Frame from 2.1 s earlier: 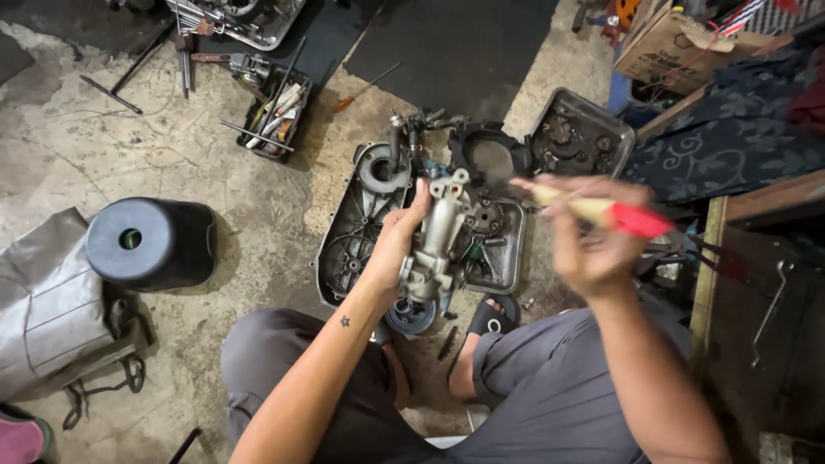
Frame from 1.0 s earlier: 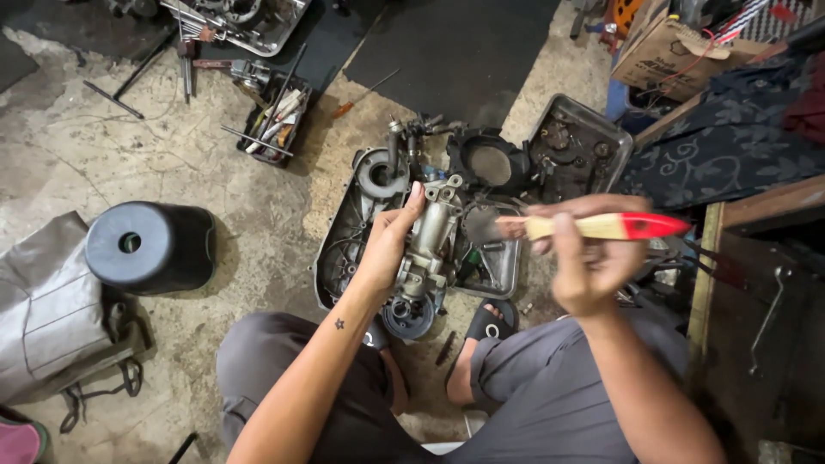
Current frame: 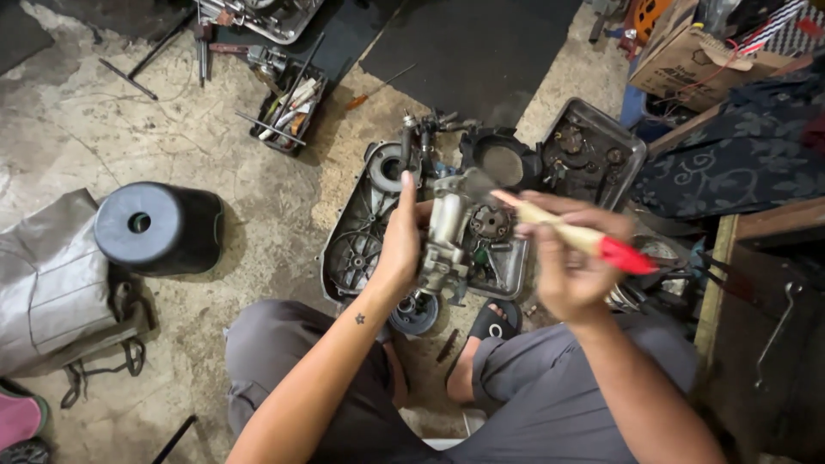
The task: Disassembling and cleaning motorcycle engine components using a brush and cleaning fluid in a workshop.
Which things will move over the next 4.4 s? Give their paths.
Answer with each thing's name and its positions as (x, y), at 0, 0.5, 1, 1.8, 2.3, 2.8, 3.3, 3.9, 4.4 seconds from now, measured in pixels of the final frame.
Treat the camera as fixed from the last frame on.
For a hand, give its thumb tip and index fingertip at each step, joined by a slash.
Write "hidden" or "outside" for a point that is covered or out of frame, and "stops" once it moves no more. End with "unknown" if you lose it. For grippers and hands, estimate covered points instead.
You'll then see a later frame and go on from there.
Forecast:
silver metal throttle body with intake pipe: (446, 236) (453, 239) (452, 235) (459, 235) (461, 227) (433, 211) (426, 218) (423, 217) (408, 205)
paintbrush with red-tipped wooden handle: (557, 226) (518, 242) (530, 243) (531, 255) (513, 267) (558, 252) (570, 250) (558, 255) (522, 286)
left hand: (411, 175)/(459, 205) (419, 183)/(454, 208) (407, 179)/(444, 198) (410, 195)/(456, 195) (411, 191)/(456, 202) (384, 169)/(431, 206) (382, 173)/(425, 208) (378, 173)/(420, 208) (362, 163)/(412, 190)
right hand: (527, 221)/(552, 225) (493, 238)/(510, 235) (508, 235)/(522, 229) (516, 247)/(529, 243) (495, 258)/(515, 253) (529, 247)/(543, 248) (549, 240)/(561, 237) (533, 250)/(543, 245) (499, 277)/(511, 277)

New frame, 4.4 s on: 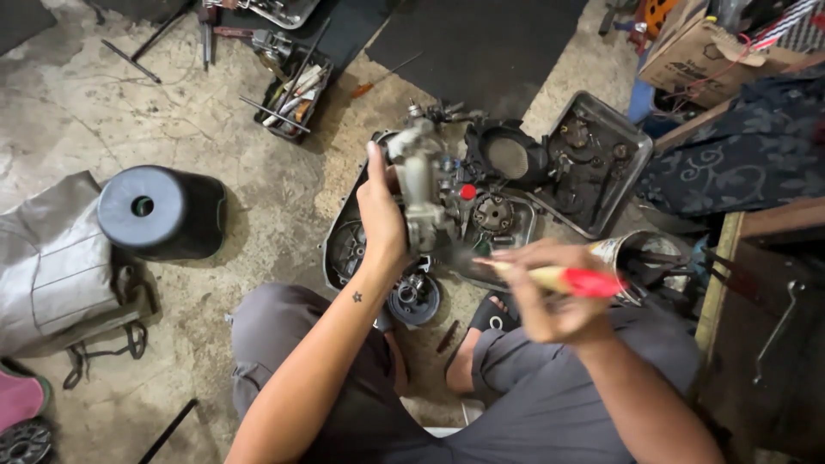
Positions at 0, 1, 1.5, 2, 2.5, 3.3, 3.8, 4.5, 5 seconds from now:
silver metal throttle body with intake pipe: (420, 187) (429, 207) (426, 198) (417, 193) (415, 187) (427, 184) (439, 188) (436, 183) (435, 181)
paintbrush with red-tipped wooden handle: (535, 273) (514, 248) (544, 236) (551, 239) (511, 269) (556, 249) (571, 236) (525, 244) (591, 200)
left hand: (376, 142)/(425, 172) (425, 160)/(430, 181) (419, 155)/(432, 174) (401, 163)/(417, 174) (393, 153)/(422, 172) (455, 169)/(456, 193) (459, 181)/(457, 189) (460, 176)/(462, 175) (457, 171)/(461, 181)
right hand: (511, 263)/(524, 263) (483, 240)/(493, 235) (508, 233)/(513, 231) (524, 228)/(523, 226) (486, 252)/(490, 251) (519, 247)/(526, 238) (538, 225)/(542, 223) (502, 231)/(509, 230) (549, 200)/(563, 192)

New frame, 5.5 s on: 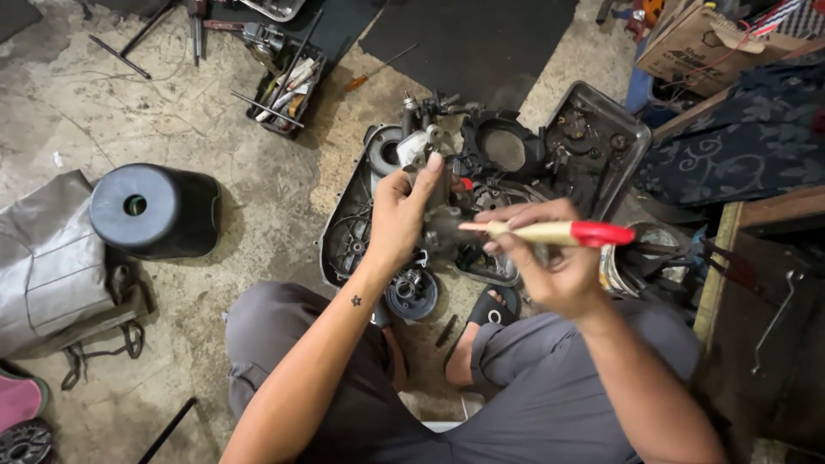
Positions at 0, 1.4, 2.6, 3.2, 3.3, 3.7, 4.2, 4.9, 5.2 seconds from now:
silver metal throttle body with intake pipe: (434, 187) (363, 162) (434, 168) (430, 176) (426, 176) (419, 174) (414, 170) (423, 178) (439, 195)
paintbrush with red-tipped wooden handle: (531, 232) (535, 162) (512, 240) (469, 279) (469, 292) (562, 205) (489, 195) (535, 124) (552, 167)
clear plastic bottle with red cap: (460, 195) (460, 195) (460, 195) (460, 195) (460, 195) (460, 195) (460, 195) (493, 125) (513, 111)
left hand: (439, 160)/(451, 186) (319, 127)/(372, 140) (400, 153)/(420, 132) (386, 153)/(451, 156) (379, 153)/(451, 159) (355, 148)/(441, 152) (355, 144)/(436, 150) (370, 148)/(455, 162) (396, 159)/(470, 182)
right hand: (505, 221)/(521, 216) (523, 168)/(519, 177) (492, 232)/(480, 212) (436, 262)/(451, 220) (439, 263)/(446, 226) (534, 178)/(517, 194) (467, 207)/(493, 181) (491, 129)/(527, 96) (519, 139)/(535, 96)

